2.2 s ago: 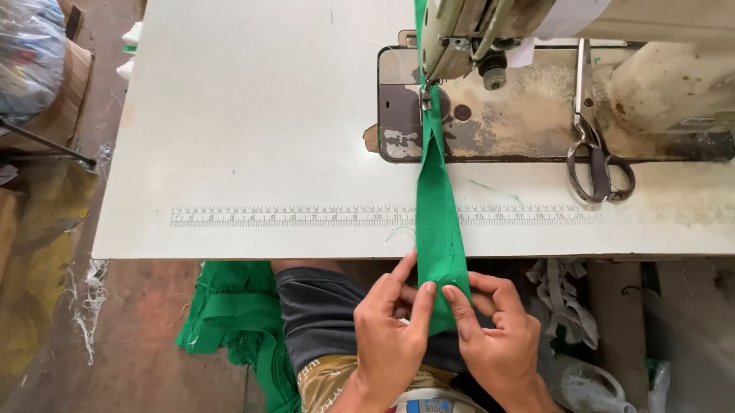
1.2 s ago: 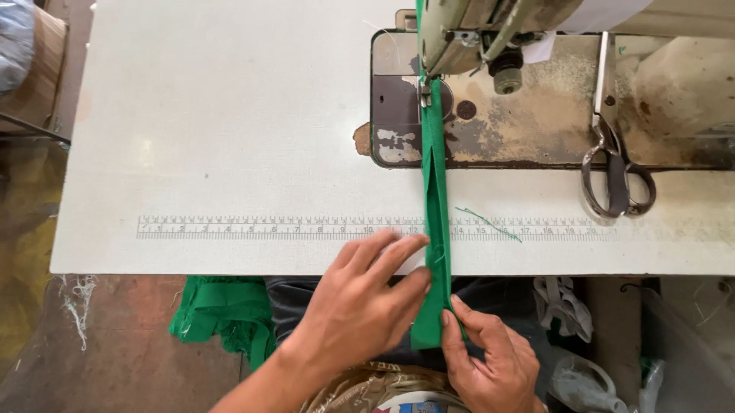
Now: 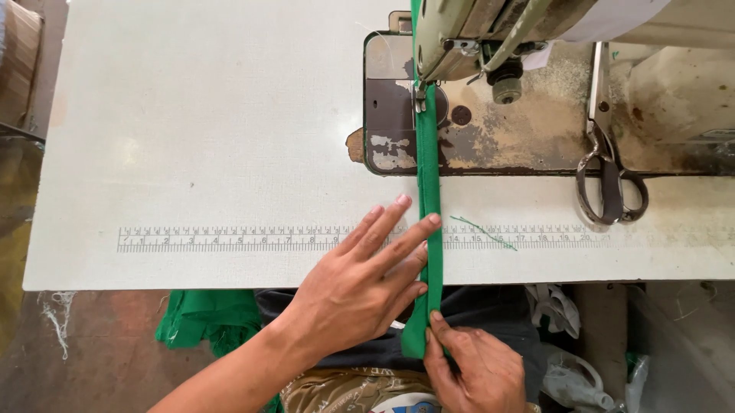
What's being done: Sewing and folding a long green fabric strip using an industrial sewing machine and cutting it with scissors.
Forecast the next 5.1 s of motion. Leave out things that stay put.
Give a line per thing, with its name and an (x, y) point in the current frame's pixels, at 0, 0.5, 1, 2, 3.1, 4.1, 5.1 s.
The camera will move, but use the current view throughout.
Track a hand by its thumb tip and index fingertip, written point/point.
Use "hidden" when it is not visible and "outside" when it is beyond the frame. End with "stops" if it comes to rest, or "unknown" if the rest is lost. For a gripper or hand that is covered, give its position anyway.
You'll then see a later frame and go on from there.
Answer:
long green fabric strip: (430, 204) (432, 202) (435, 213) (438, 206) (430, 211) (431, 200) (429, 176)
left hand: (428, 288)/(426, 250) (433, 287)/(431, 246) (430, 287)/(429, 249) (434, 290)/(434, 249) (428, 288)/(433, 249) (434, 284)/(443, 254) (439, 46)/(435, 26)
right hand: (431, 332)/(431, 317) (448, 230)/(453, 199) (430, 178)/(418, 169) (448, 334)/(470, 305) (433, 355)/(442, 378) (463, 297)/(465, 284) (427, 261)/(415, 215)

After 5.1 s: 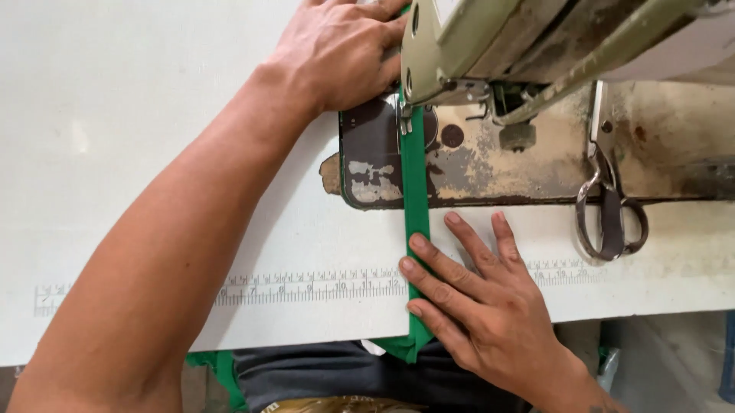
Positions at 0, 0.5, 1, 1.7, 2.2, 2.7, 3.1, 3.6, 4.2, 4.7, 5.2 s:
long green fabric strip: (416, 206) (416, 155) (420, 200) (420, 237) (416, 238) (414, 239) (414, 233) (414, 236) (414, 226) (415, 226) (416, 217)
right hand: (413, 306)/(401, 259) (413, 232)/(398, 185) (432, 223)/(424, 177) (438, 366)/(452, 349) (430, 383)/(437, 376) (429, 382)/(433, 370) (428, 380)/(432, 372) (414, 391)/(416, 374) (450, 317)/(459, 292) (412, 313)/(424, 239) (411, 316)/(411, 255)

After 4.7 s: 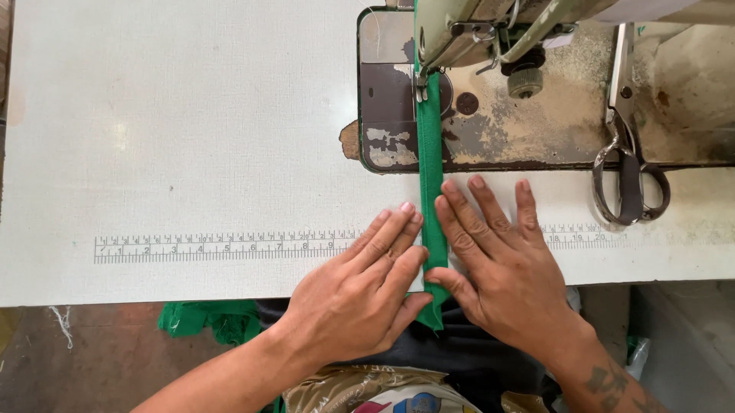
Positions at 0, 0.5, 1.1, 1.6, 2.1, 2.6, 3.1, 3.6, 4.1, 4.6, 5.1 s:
long green fabric strip: (431, 201) (432, 192) (433, 172) (436, 134) (435, 186) (430, 224) (432, 219) (431, 216) (431, 218) (433, 214) (431, 209)
left hand: (435, 294)/(422, 243) (420, 282)/(421, 240) (453, 6)/outside outside (350, 333)/(344, 360) (412, 324)/(395, 294) (432, 334)/(429, 298) (424, 307)/(427, 280) (429, 306)/(424, 286) (432, 300)/(424, 286) (421, 300)/(422, 288)
right hand: (426, 275)/(437, 201) (426, 278)/(425, 217) (422, 257)/(420, 197) (428, 198)/(417, 143) (468, 325)/(475, 303) (449, 336)/(457, 331) (441, 347)/(449, 347) (437, 347)/(445, 342) (433, 353)/(439, 343) (434, 354)/(438, 343) (432, 346)/(435, 351)

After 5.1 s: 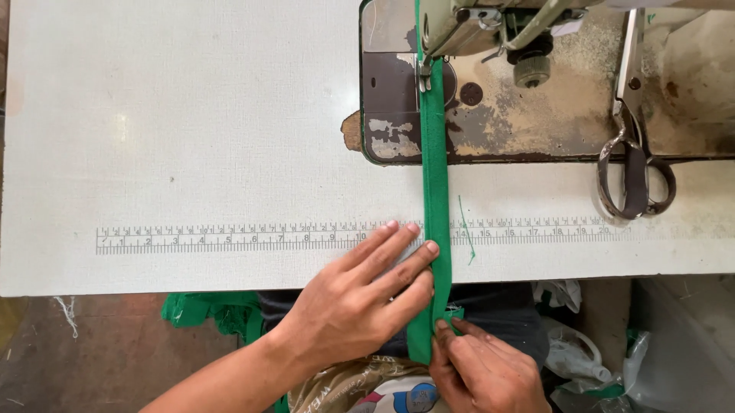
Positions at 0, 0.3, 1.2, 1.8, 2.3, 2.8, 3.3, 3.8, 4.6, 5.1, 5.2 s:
long green fabric strip: (435, 201) (437, 199) (436, 187) (440, 153) (442, 117) (442, 183) (435, 221) (438, 219) (434, 211) (435, 201) (437, 198)
left hand: (425, 292)/(426, 279) (424, 285)/(428, 274) (370, 149)/(388, 154) outside outside (410, 323)/(403, 290) (423, 324)/(412, 288) (437, 324)/(427, 293) (414, 301)/(426, 283) (408, 295)/(421, 277) (409, 298)/(428, 277)
right hand: (434, 338)/(437, 343) (461, 257)/(476, 214) (435, 271)/(422, 226) (434, 224)/(417, 176) (435, 182)/(418, 140) (454, 314)/(464, 291) (449, 341)/(454, 350) (446, 337)/(455, 352) (429, 339)/(447, 364) (423, 334)/(443, 356) (427, 333)/(447, 350)

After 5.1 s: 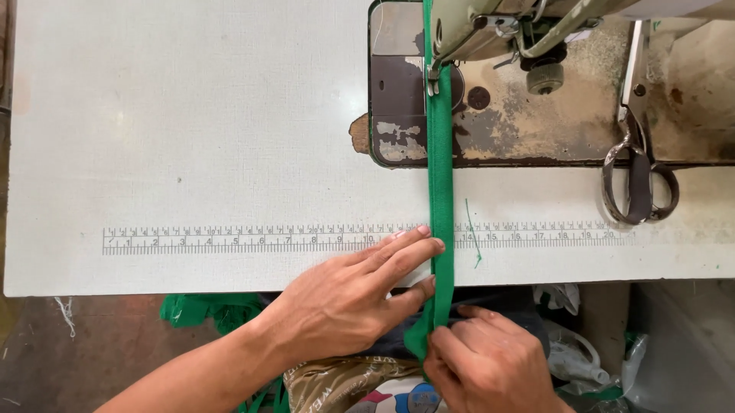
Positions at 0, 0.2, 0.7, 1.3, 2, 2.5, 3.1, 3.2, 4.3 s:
long green fabric strip: (441, 204) (443, 202) (442, 186) (443, 181) (440, 109) (437, 178) (439, 207) (439, 217) (441, 198)
left hand: (415, 298)/(427, 280) (415, 300)/(433, 280) (415, 303)/(441, 278) (431, 20)/(425, 37) unknown
right hand: (428, 337)/(447, 358) (431, 336)/(451, 352) (449, 257)/(441, 201) (442, 277)/(430, 228) (441, 197)/(428, 152) (468, 194)/(470, 140) (457, 319)/(474, 307) (456, 326)/(477, 315) (442, 340)/(446, 331)

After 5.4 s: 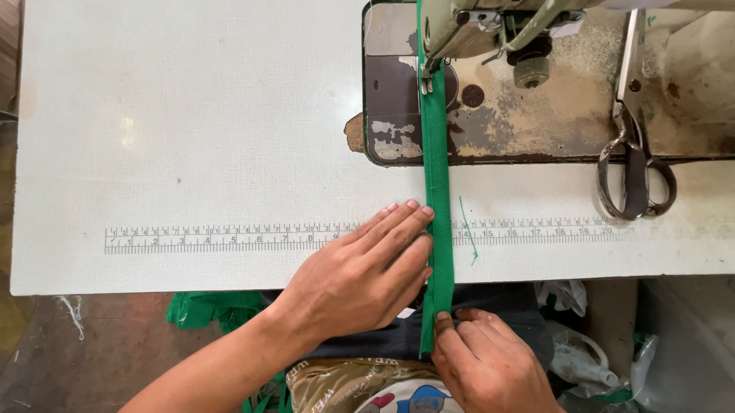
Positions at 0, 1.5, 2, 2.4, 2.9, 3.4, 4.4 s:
long green fabric strip: (436, 193) (435, 119) (432, 132) (433, 151) (436, 154) (438, 151) (438, 145)
left hand: (431, 270)/(431, 236) outside (386, 133)/(383, 103) (418, 257)/(415, 224) (438, 280)/(445, 243) (415, 281)/(432, 252) (427, 293)/(442, 257)
right hand: (433, 336)/(443, 345) (432, 205)/(424, 148) (462, 206)/(484, 154) (444, 243)/(455, 231) (453, 248)/(458, 241) (453, 249)/(461, 239) (447, 252)/(450, 244)

